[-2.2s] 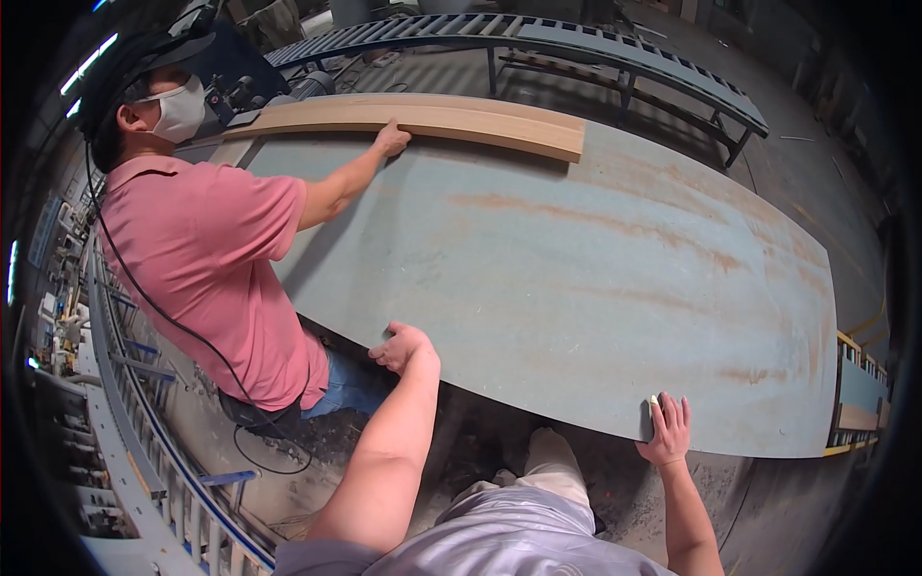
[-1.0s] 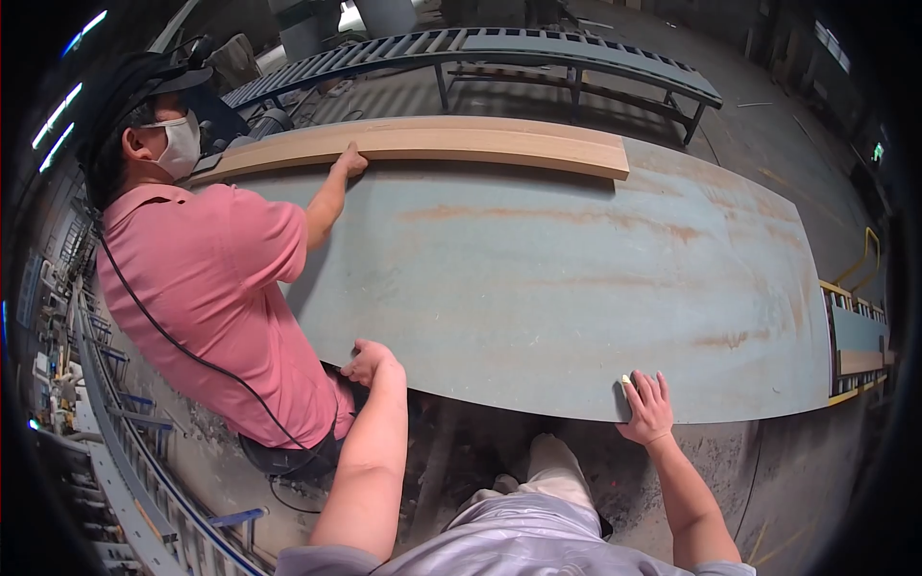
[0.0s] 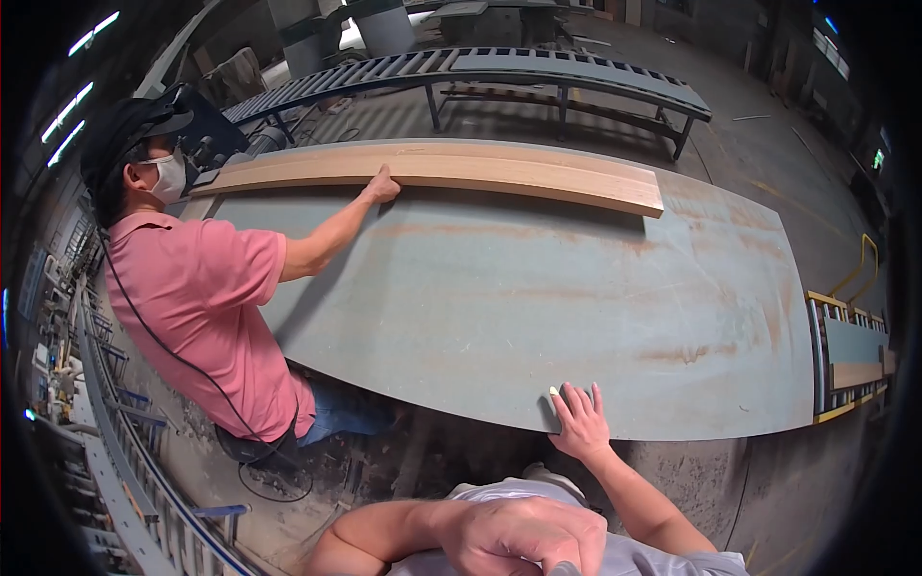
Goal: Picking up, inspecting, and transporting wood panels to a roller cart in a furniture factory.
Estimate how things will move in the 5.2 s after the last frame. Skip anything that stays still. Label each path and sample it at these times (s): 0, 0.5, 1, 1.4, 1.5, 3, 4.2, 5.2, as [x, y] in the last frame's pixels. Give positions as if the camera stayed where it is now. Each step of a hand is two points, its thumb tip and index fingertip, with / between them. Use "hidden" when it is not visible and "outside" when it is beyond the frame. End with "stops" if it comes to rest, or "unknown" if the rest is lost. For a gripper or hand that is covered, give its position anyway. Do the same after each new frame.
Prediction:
long light wood panel: [425, 166] [425, 166] [425, 166] [569, 206] [571, 199] [561, 227] [593, 236] [601, 251]
left hand: outside outside [624, 536]/[640, 506] [464, 451]/[465, 453] [451, 465]/[452, 468] [437, 485]/[437, 486] [446, 492]/[446, 492] [544, 357]/[548, 331]
right hand: [555, 433]/[557, 395] [556, 441]/[552, 399] [572, 431]/[572, 397] [613, 329]/[629, 284] [610, 333]/[625, 290] [631, 247]/[635, 221] [627, 319]/[627, 307] [636, 303]/[641, 269]

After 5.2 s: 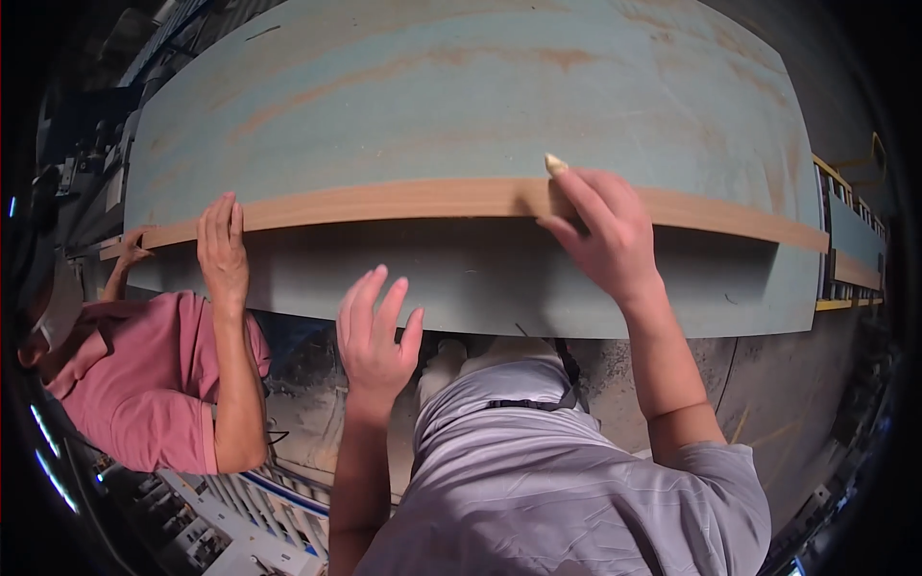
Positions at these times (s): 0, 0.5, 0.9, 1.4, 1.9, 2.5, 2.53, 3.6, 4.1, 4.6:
long light wood panel: [411, 199] [427, 195] [426, 196] [410, 176] [390, 139] [459, 112] stops
left hand: [412, 310]/[403, 283] [482, 207]/[468, 158] [480, 206]/[469, 157] [477, 201]/[472, 157] [486, 326]/[487, 293] [425, 431]/[424, 424] [427, 433]/[427, 427] [480, 399]/[475, 391] [514, 414]/[509, 408] [492, 364]/[468, 356]
right hand: [557, 218]/[559, 169] [560, 207]/[562, 158] [559, 206]/[561, 173] [575, 204]/[577, 175] [581, 189]/[583, 172] [600, 328]/[616, 303] [601, 338]/[617, 313] [686, 346]/[695, 332] [689, 328]/[695, 311] [691, 321]/[695, 305]

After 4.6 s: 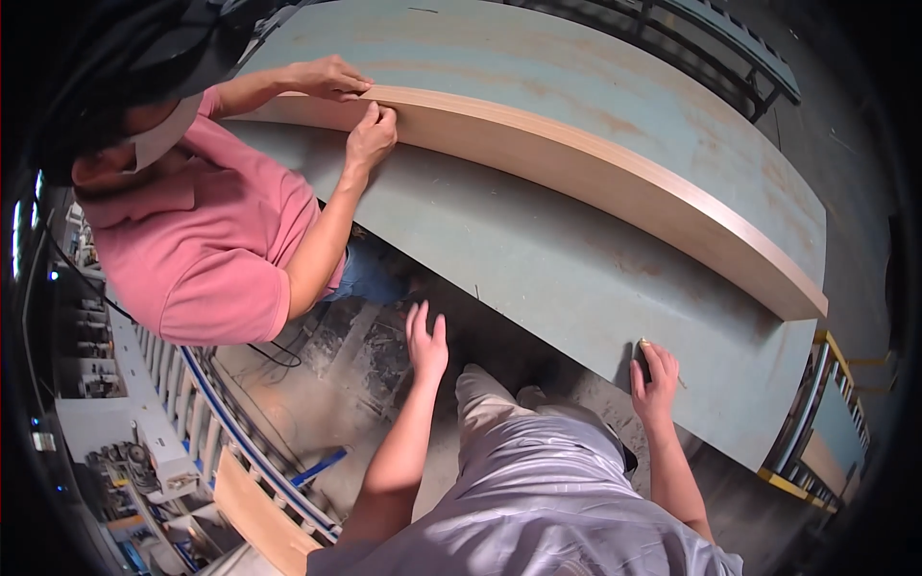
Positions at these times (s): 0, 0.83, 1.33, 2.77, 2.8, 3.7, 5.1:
long light wood panel: [526, 147] [526, 147] [526, 145] [545, 153] [546, 153] [623, 176] [623, 176]
left hand: [441, 321]/[426, 306] [493, 225]/[465, 205] [491, 225]/[465, 205] unknown
right hand: [637, 364]/[646, 346] [718, 294]/[726, 273] [746, 243]/[756, 218] [744, 239]/[753, 217] [743, 239]/[753, 216] [659, 388]/[675, 375] [737, 375]/[745, 362]

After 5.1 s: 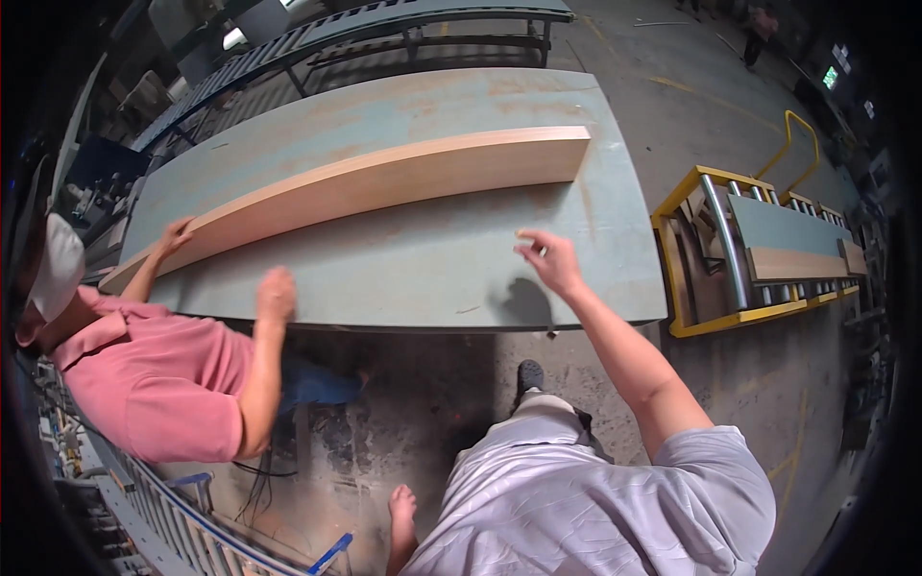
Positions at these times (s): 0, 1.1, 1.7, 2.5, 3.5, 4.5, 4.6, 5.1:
long light wood panel: [367, 184] [332, 200] [297, 212] [266, 219] [216, 243] [221, 254] [219, 254] [213, 254]
left hand: [403, 487]/[404, 485] [443, 441]/[439, 439] [488, 489]/[489, 489] [426, 512]/[427, 509] [367, 505]/[369, 501] [260, 437]/[265, 436] [257, 428]/[262, 427] [256, 407]/[260, 403]
right hand: [521, 249]/[521, 234] [590, 150]/[589, 131] [555, 153]/[558, 126] [497, 154]/[498, 127] [233, 238]/[228, 220] [255, 282]/[246, 261] [256, 287]/[248, 266] [260, 338]/[255, 320]

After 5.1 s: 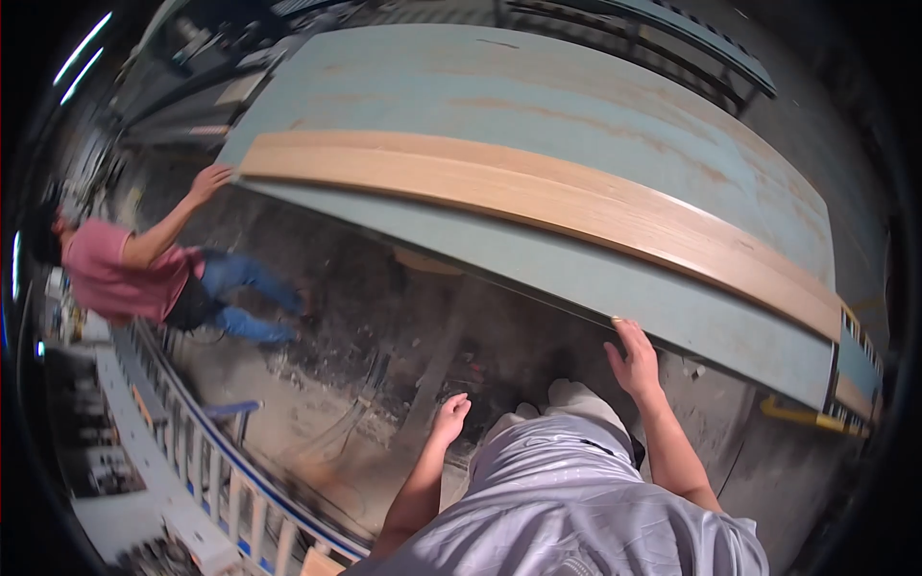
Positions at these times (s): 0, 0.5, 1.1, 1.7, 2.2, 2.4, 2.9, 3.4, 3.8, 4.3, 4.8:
long light wood panel: [533, 189] [533, 189] [734, 263] [752, 271] [753, 265] [754, 283] [748, 316] [703, 350] [720, 360] [712, 367] [739, 382]
left hand: [465, 402]/[463, 395] [540, 379]/[541, 369] [747, 312]/[751, 284] [784, 312]/[788, 285] [782, 266]/[774, 250] [781, 284]/[775, 270] [785, 318]/[782, 300] [712, 382]/[695, 366] [721, 386]/[711, 367] [759, 408]/[754, 391] [762, 410]/[756, 393]
right hand: [609, 343]/[615, 319] [682, 398]/[693, 384] [787, 392]/[791, 387] [814, 368]/[817, 364] [828, 319]/[821, 322] [822, 324]/[815, 321] [824, 356]/[820, 354] [822, 403]/[821, 402] [834, 413]/[828, 413] [844, 413]/[835, 411] [833, 419]/[826, 419]

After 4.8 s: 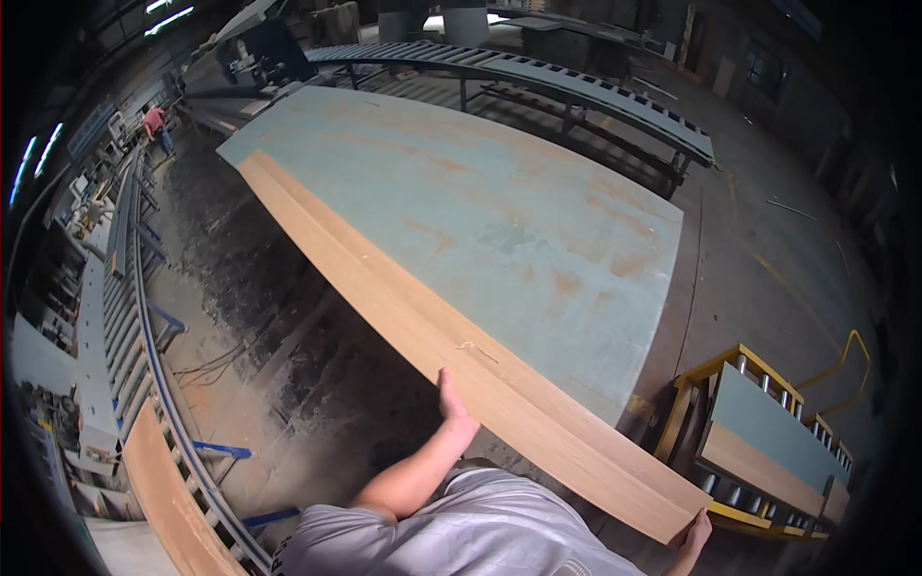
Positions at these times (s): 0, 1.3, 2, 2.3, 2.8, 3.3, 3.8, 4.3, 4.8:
long light wood panel: [403, 310] [380, 285] [446, 335] [517, 380] [652, 438] [748, 432] [795, 380] [806, 346] [811, 321]
left hand: [445, 370]/[463, 363] [369, 310]/[393, 306] [369, 309]/[399, 304] [427, 287]/[451, 286] [600, 322]/[613, 320] [754, 344]/[760, 367] [803, 326]/[803, 342] [819, 317]/[819, 333] [823, 300]/[821, 315]
right hand: [706, 510]/[695, 510] [612, 449]/[628, 456] [634, 508]/[673, 508] [629, 541]/[657, 545] outside outside [682, 557]/outside [696, 488]/[688, 512] [715, 400]/[709, 422]

